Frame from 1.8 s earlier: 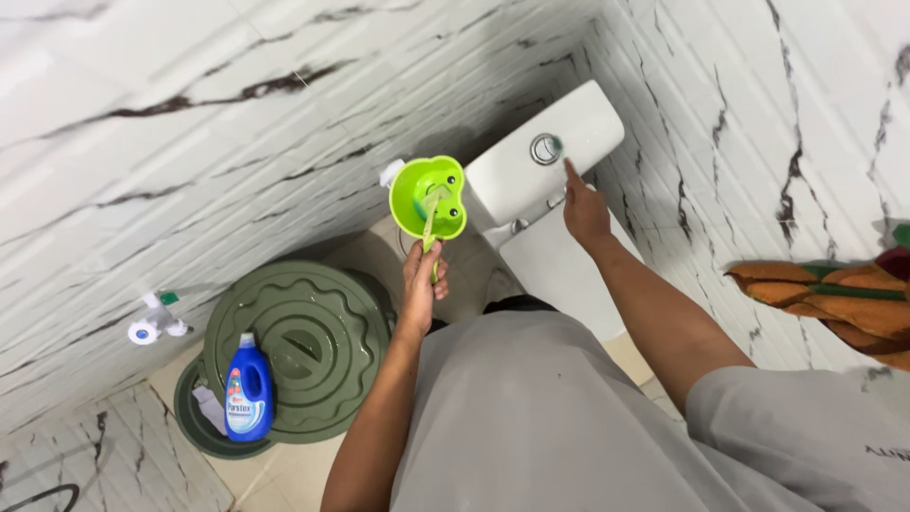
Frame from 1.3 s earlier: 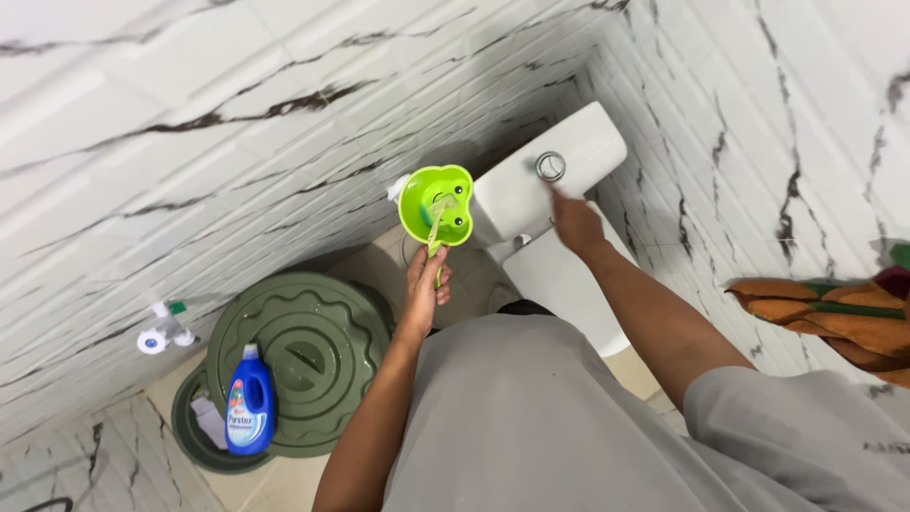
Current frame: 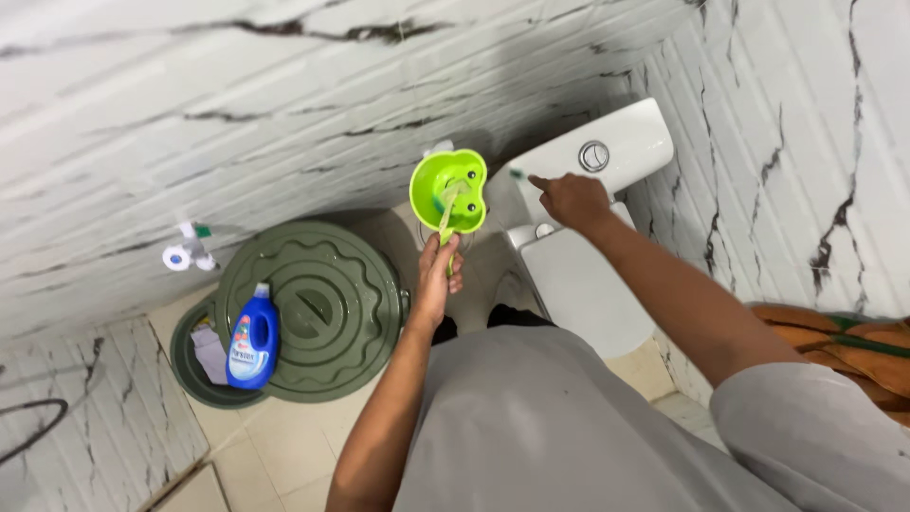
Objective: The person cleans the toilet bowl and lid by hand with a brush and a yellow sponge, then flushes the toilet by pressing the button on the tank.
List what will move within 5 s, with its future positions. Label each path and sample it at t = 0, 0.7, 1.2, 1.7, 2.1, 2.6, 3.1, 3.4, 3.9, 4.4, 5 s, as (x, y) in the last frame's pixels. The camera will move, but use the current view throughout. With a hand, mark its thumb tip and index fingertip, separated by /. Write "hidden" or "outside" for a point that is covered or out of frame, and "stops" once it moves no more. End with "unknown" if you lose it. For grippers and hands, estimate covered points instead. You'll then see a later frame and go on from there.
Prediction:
lime green frog-face water dipper: (448, 196) (455, 198) (455, 194) (481, 200) (480, 202) (493, 192) (503, 200) (513, 198) (521, 199) (517, 196) (508, 205)
green toothbrush: (530, 179) (543, 205) (552, 223) (537, 245) (556, 245) (550, 226) (564, 234) (616, 213) (600, 197) (624, 157) (627, 125)
pale yellow-green scrub brush: (448, 209) (451, 216) (451, 208) (478, 213) (478, 214) (491, 205) (501, 214) (512, 213) (518, 213) (516, 210) (508, 217)
left hand: (457, 240)/(460, 241) (463, 243)/(465, 241) (459, 237)/(461, 237) (478, 243)/(478, 243) (479, 244)/(482, 245) (490, 239)/(494, 242) (504, 243)/(506, 247) (514, 241)/(514, 246) (520, 245)/(520, 250) (517, 243)/(519, 248) (513, 253)/(507, 257)
right hand: (547, 198)/(532, 178) (545, 202)/(541, 203) (574, 230)/(561, 213) (547, 258)/(548, 266) (555, 256)/(551, 258) (562, 246)/(559, 250) (590, 241)/(586, 249) (604, 230)/(594, 239) (615, 215)/(603, 223) (619, 177)/(611, 188) (618, 140)/(612, 163)

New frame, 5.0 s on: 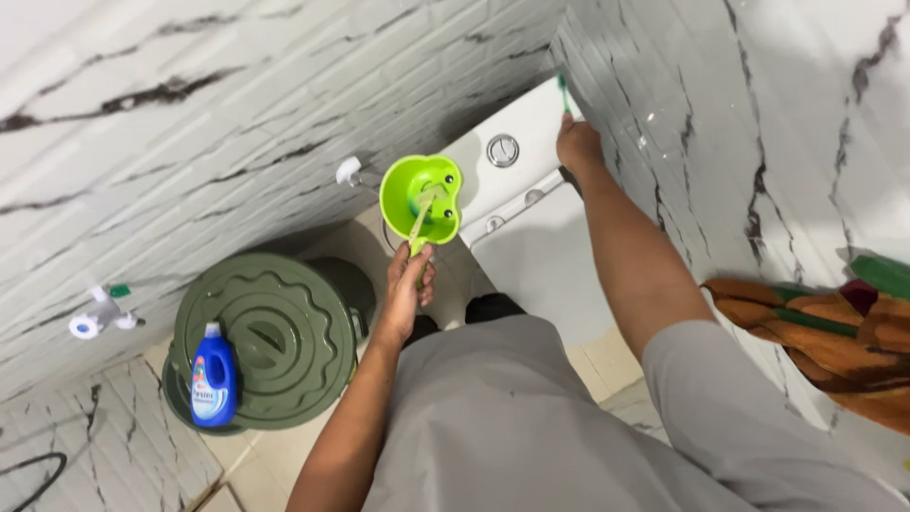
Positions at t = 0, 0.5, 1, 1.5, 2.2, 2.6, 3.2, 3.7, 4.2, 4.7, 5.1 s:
lime green frog-face water dipper: (421, 203) (409, 219) (379, 249) (352, 283) (371, 288) (375, 285) (372, 288) (384, 283) (369, 278) (384, 273) (381, 266)
green toothbrush: (566, 101) (488, 144) (456, 177) (475, 193) (499, 212) (484, 211) (461, 209) (478, 194) (491, 218) (497, 242) (495, 221)
pale yellow-green scrub brush: (422, 215) (411, 232) (381, 262) (355, 297) (370, 301) (374, 298) (372, 299) (382, 294) (367, 287) (381, 282) (378, 274)
left hand: (429, 251)/(429, 255) (420, 262)/(424, 260) (398, 286)/(402, 286) (376, 319)/(380, 313) (386, 325)/(391, 321) (392, 322)/(396, 318) (390, 320)/(396, 317) (398, 320)/(399, 307) (387, 317)/(388, 311) (396, 313)/(397, 308) (395, 311)/(393, 301)
right hand: (557, 119)/(559, 143) (522, 143)/(510, 136) (472, 184)/(460, 177) (482, 202)/(485, 199) (503, 194)/(502, 187) (492, 198)/(485, 183) (485, 226)/(470, 208) (493, 214)/(490, 197) (500, 246)/(507, 237) (501, 267)/(503, 271) (511, 243)/(505, 249)

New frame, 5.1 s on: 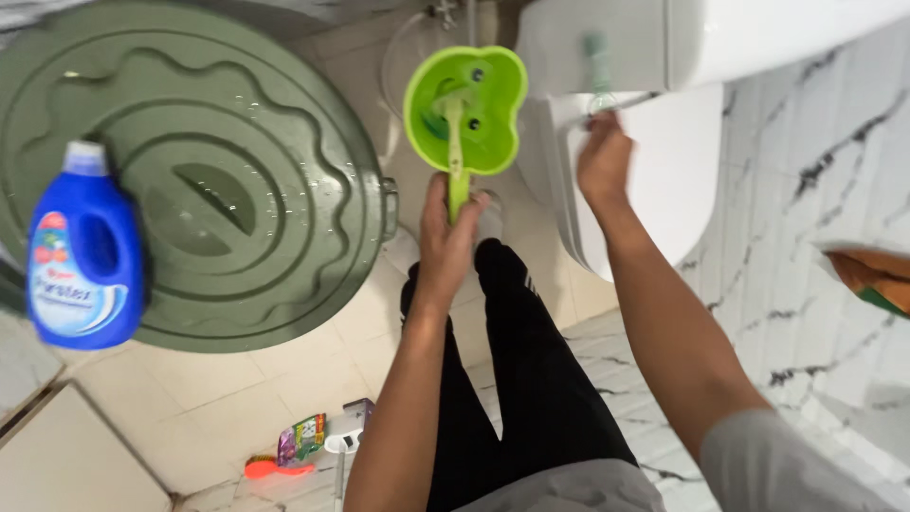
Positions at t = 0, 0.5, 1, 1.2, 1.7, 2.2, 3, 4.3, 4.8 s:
lime green frog-face water dipper: (464, 118) (449, 125) (438, 128) (436, 133) (438, 141) (447, 125) (478, 132) (452, 169) (453, 175)
green toothbrush: (599, 78) (580, 49) (554, 56) (566, 35) (544, 48) (575, 84) (668, 120) (542, 104) (562, 80)
pale yellow-green scrub brush: (455, 134) (443, 139) (432, 143) (431, 146) (433, 152) (441, 140) (471, 144) (448, 181) (443, 186)
left hand: (482, 204)/(474, 186) (471, 206)/(465, 195) (464, 208)/(456, 196) (464, 207)/(455, 194) (470, 213)/(458, 200) (479, 207)/(467, 190) (501, 223)/(488, 201) (489, 237)/(474, 220) (476, 236)/(462, 225)
right hand: (616, 118)/(599, 126) (585, 80)/(573, 94) (559, 83)/(550, 100) (551, 83)/(543, 95) (534, 91)/(529, 98) (578, 117)/(564, 129) (652, 167)/(636, 176) (544, 137)/(536, 140) (558, 114)/(554, 113)

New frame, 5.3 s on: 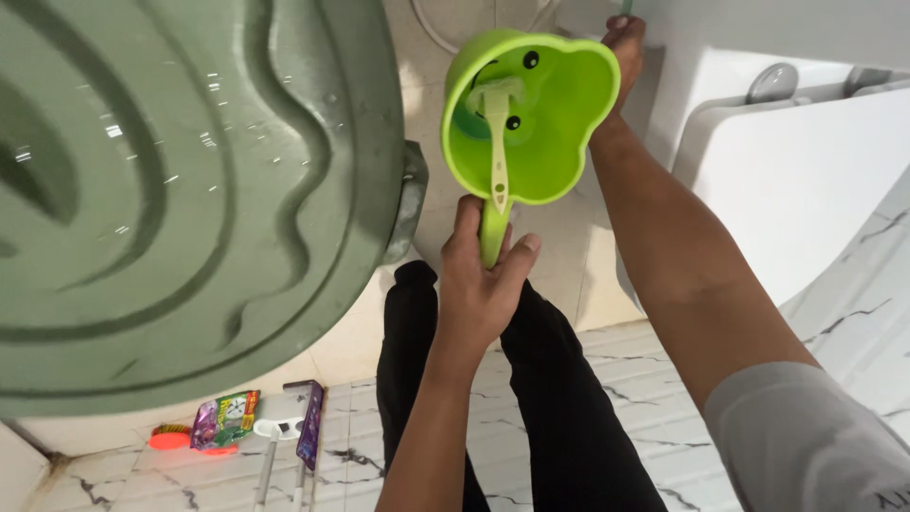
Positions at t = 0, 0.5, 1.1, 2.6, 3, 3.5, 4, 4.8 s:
lime green frog-face water dipper: (523, 128) (503, 113) (457, 119) (506, 161) (505, 200) (510, 190) (532, 188) (90, 31)
green toothbrush: (626, 9) (579, 13) (563, 57) hidden (668, 66) (637, 201) (688, 96) (747, 159)
pale yellow-green scrub brush: (498, 144) (483, 135) (454, 140) (491, 182) (492, 223) (493, 213) (509, 209) (137, 75)
left hand: (529, 241)/(505, 213) (522, 232)/(498, 199) (471, 205)/(492, 194) (497, 245)/(509, 239) (496, 273)/(504, 263) (500, 281)/(513, 280) (502, 286)/(514, 285) (237, 198)/(173, 150)
right hand: (599, 41)/(592, 46) (557, 48)/(554, 59) (562, 87)/(561, 98) (658, 44)/outside (702, 103)/(707, 87) (668, 201)/(655, 188) (710, 175)/(699, 133) (736, 213)/(742, 169)

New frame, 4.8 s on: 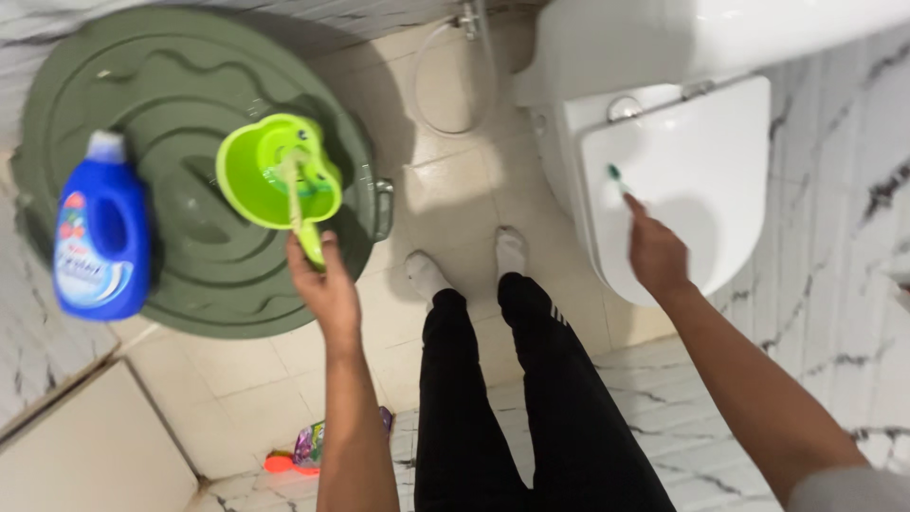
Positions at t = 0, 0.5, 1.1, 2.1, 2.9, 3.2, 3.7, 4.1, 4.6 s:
lime green frog-face water dipper: (280, 178) (270, 179) (246, 178) (411, 147) (430, 128) (436, 129) (436, 120) (430, 117) (422, 115)
green toothbrush: (623, 188) (678, 141) (659, 141) (550, 175) (638, 180) stops
pale yellow-green scrub brush: (293, 191) (286, 195) (262, 194) (402, 158) (437, 138) (448, 137) (520, 45) (520, 30) (505, 46)
left hand: (327, 234)/(303, 219) (326, 241)/(287, 230) (294, 236)/(232, 246) (422, 208)/(402, 195) (438, 202)/(421, 181) (440, 194)/(422, 174) (446, 179)/(429, 162) (441, 175)/(425, 162) (435, 174)/(420, 165)
right hand: (634, 223)/(625, 195) (658, 178)/(666, 147) (645, 199)/(647, 165) (571, 200)/(574, 193) (449, 165)/(454, 144) (459, 153)/(463, 135) (528, 59)/(533, 62) (513, 31)/(517, 24) (545, 26)/(550, 32)

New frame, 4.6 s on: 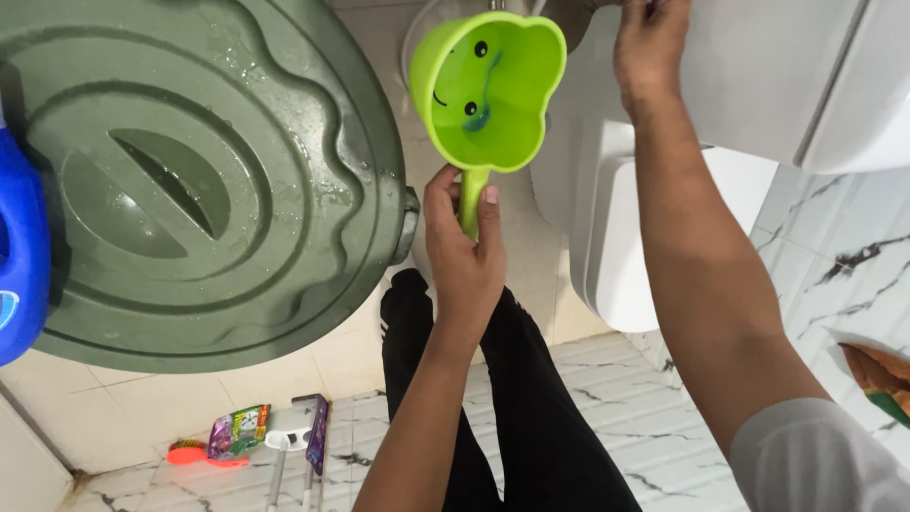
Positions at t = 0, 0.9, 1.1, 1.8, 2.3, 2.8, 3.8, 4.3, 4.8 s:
lime green frog-face water dipper: (486, 98) (463, 97) (458, 105) (478, 100) (470, 107) (465, 104) (526, 114) (512, 147) (503, 149)
pale yellow-green scrub brush: (598, 9) (552, 38) (567, 34) (571, 15) (562, 10) (553, 4) (580, 92) (513, 134) (584, 134)
left hand: (493, 190)/(465, 165) (475, 189)/(449, 166) (472, 195)/(444, 172) (486, 187)/(458, 162) (481, 194)/(455, 171) (475, 193)/(448, 168) (528, 209)/(507, 179) (516, 232)/(498, 204) (508, 222)/(491, 198)
right hand: outside (572, 2)/(553, 13) (582, 5)/(566, 13) (583, 32)/(572, 48) (573, 4)/(556, 14) (578, 4)/outside (590, 117)/(590, 86) (543, 163)/(528, 133) (603, 143)/(600, 130)

